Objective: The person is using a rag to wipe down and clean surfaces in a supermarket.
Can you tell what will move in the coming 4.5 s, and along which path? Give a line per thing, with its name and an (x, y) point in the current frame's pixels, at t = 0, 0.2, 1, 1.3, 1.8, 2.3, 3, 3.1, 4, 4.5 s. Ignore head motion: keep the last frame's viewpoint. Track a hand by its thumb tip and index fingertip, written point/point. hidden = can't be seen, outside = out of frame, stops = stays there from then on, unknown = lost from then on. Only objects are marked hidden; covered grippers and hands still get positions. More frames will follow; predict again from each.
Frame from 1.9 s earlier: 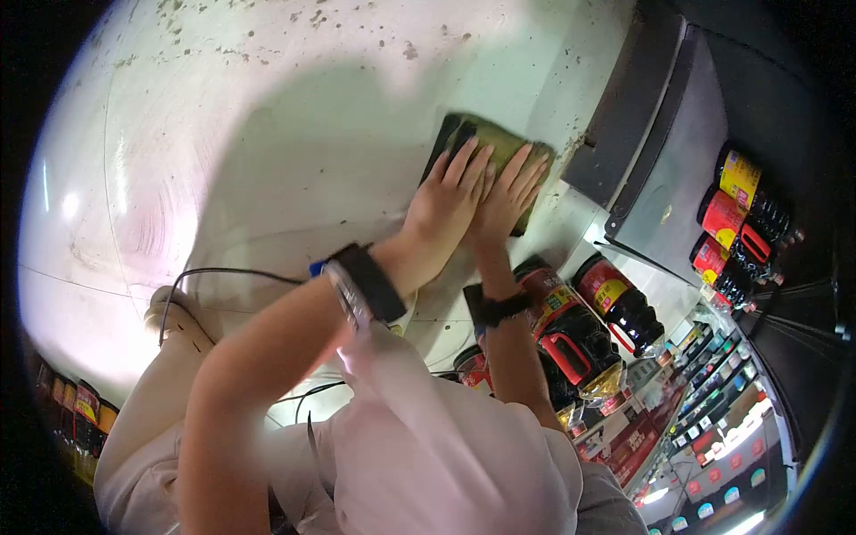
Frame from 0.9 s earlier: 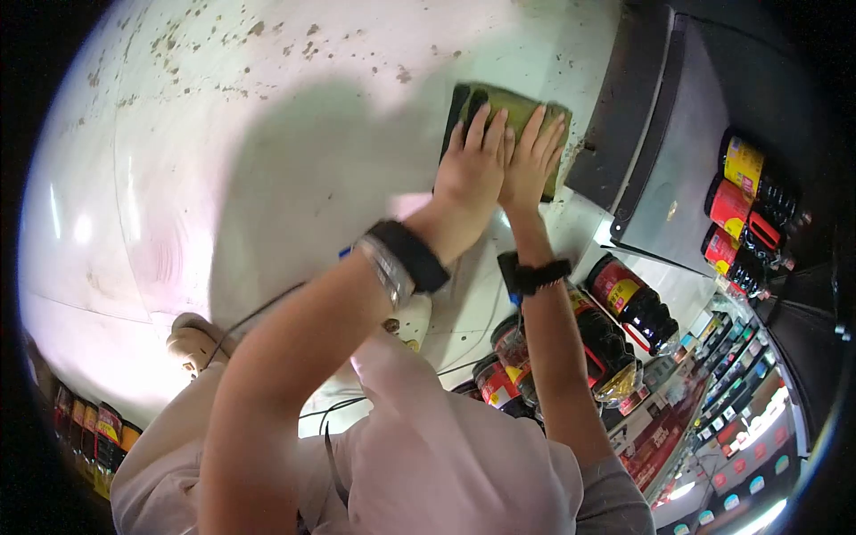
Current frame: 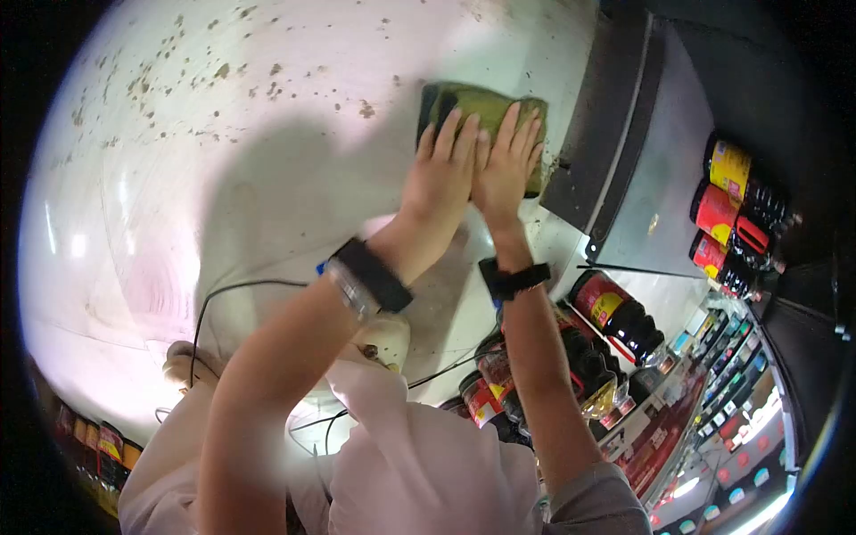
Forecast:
olive green rag with black trim: (481, 139) (475, 155) (539, 5) outside outside (442, 126) outside outside (398, 126) outside
left hand: (461, 176)/(478, 133) (452, 188)/(469, 145) (505, 21)/outside outside (491, 15)/outside (411, 168)/(423, 122) outside outside (374, 163)/(376, 110) outside
right hand: (479, 134)/(516, 107) (477, 145)/(514, 118) outside outside outside unknown

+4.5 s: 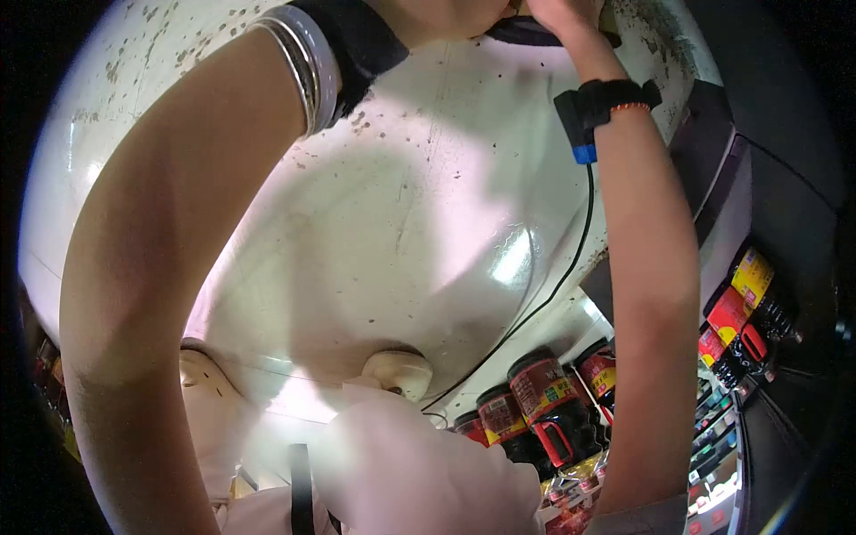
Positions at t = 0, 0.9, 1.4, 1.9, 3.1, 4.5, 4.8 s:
olive green rag with black trim: (538, 16) (398, 260) (352, 215) (286, 234) (251, 240) (201, 125) (206, 137)
left hand: (473, 27)/outside (364, 316)/(359, 277) (354, 285)/(355, 247) (207, 321)/(209, 298) (258, 314)/(241, 270) (225, 213)/(212, 171) (228, 225)/(224, 207)
right hand: outside (376, 244)/(390, 190) (361, 245)/(346, 191) (257, 218)/(243, 168) (313, 260)/(290, 205) (263, 78)/(270, 41) (285, 99)/(285, 54)

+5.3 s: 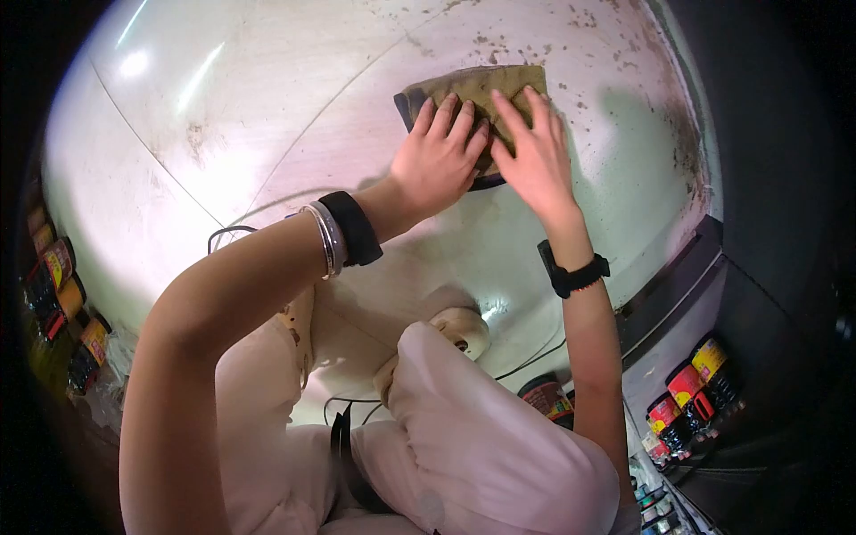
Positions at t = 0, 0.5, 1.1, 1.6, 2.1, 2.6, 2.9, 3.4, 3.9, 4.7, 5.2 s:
olive green rag with black trim: (477, 120) (475, 134) (477, 199) (478, 103) (509, 172) (542, 86) (531, 169) (554, 125) (578, 124) (619, 98) (628, 91)
left hand: (468, 170)/(487, 127) (471, 164)/(488, 133) (455, 249)/(486, 212) (466, 108)/(491, 86) (505, 226)/(517, 193) (540, 102)/(553, 77) (522, 213)/(534, 183) (541, 163)/(555, 137) (569, 127)/(577, 119) (616, 121)/(628, 105) (620, 113)/(624, 105)
right hand: (497, 138)/(496, 96) (498, 166)/(497, 124) (496, 232)/(500, 191) (504, 108)/(498, 71) (525, 218)/(526, 186) (560, 110)/(558, 71) (536, 206)/(540, 172) (557, 165)/(564, 131) (594, 136)/(599, 103) (623, 116)/(635, 88) (627, 115)/(639, 92)

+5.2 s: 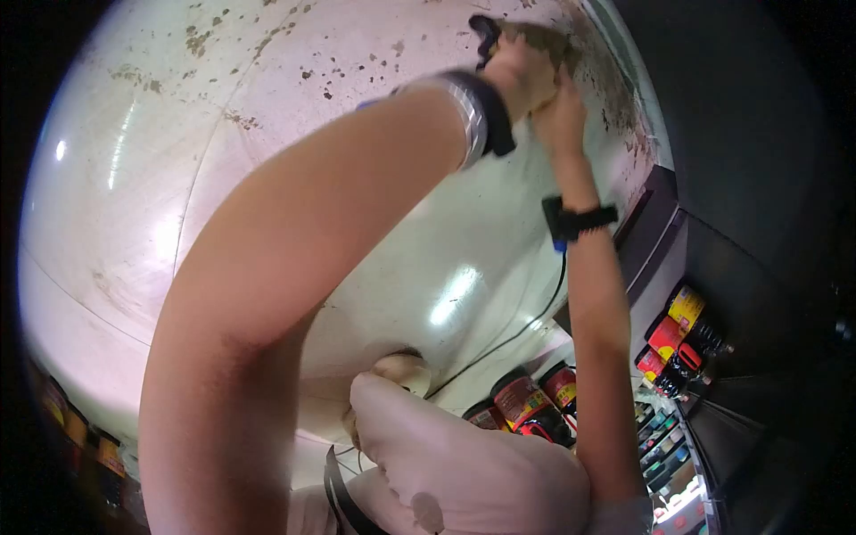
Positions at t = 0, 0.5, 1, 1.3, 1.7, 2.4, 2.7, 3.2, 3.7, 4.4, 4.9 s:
olive green rag with black trim: (526, 59) (511, 100) (435, 78) (423, 92) (376, 85) (279, 154) (285, 155) (288, 161) (277, 158) (271, 155) (285, 151)
left hand: (519, 92)/(524, 77) (502, 139)/(518, 105) (417, 119)/(435, 89) (408, 130)/(429, 91) (344, 134)/(362, 109) (261, 202)/(284, 168) (265, 206)/(287, 174) (275, 218)/(283, 197) (282, 208)/(283, 175) (306, 191)/(301, 170) (309, 177)/(310, 142)
right hand: (530, 89)/(542, 55) (524, 128)/(533, 87) (454, 115)/(455, 64) (453, 127)/(442, 75) (400, 112)/(390, 58) (318, 174)/(279, 138) (333, 182)/(293, 151) (466, 283)/(431, 240) (329, 196)/(286, 149) (315, 191)/(281, 153) (330, 173)/(312, 132)

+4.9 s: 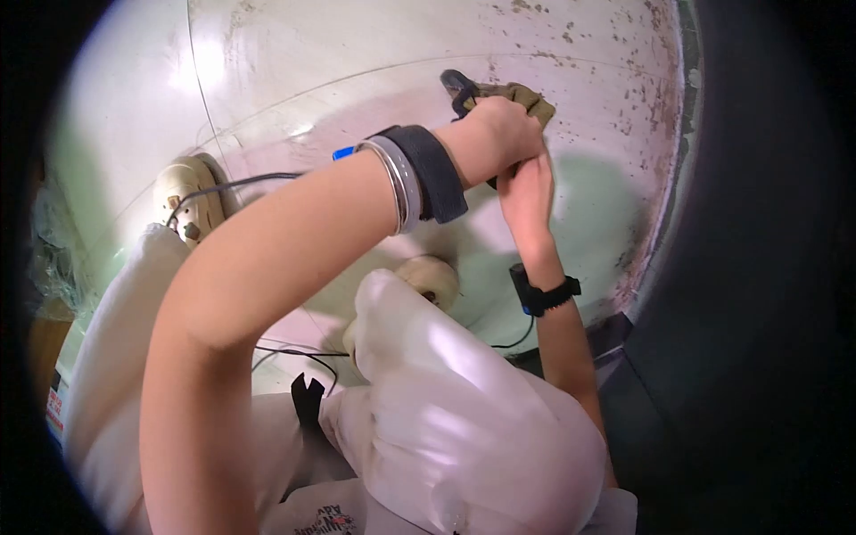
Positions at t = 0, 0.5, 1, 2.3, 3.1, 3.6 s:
olive green rag with black trim: (500, 120) (527, 133) (578, 248) (618, 208) (620, 268) (618, 269)
left hand: (509, 151)/(520, 134) (522, 164)/(529, 145) (555, 273)/(566, 260) (590, 232)/(601, 218) (577, 231)/(584, 223) (577, 211)/(594, 205)
right hand: (505, 158)/(521, 129) (536, 159)/(553, 127) (581, 260)/(598, 250) (606, 218)/(636, 205) (623, 267)/(630, 262) (621, 272)/(632, 266)

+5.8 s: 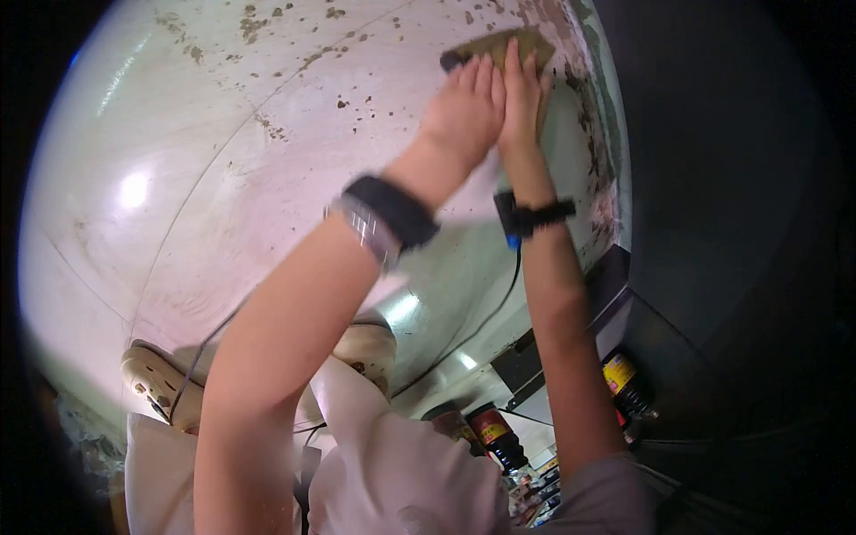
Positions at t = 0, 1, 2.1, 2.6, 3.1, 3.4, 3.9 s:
olive green rag with black trim: (500, 64) (451, 103) outside (399, 122) (371, 76) (319, 138) (280, 141)
left hand: (481, 93)/(496, 53) (440, 174)/(449, 135) (490, 22)/outside (395, 179)/(391, 139) (358, 167)/(357, 133) (304, 187)/(299, 148) (287, 232)/(278, 198)
right hand: (524, 50)/(536, 43) (452, 146)/(461, 114) outside (404, 136)/(407, 94) (377, 131)/(372, 80) (320, 129)/(308, 92) (299, 174)/(287, 142)

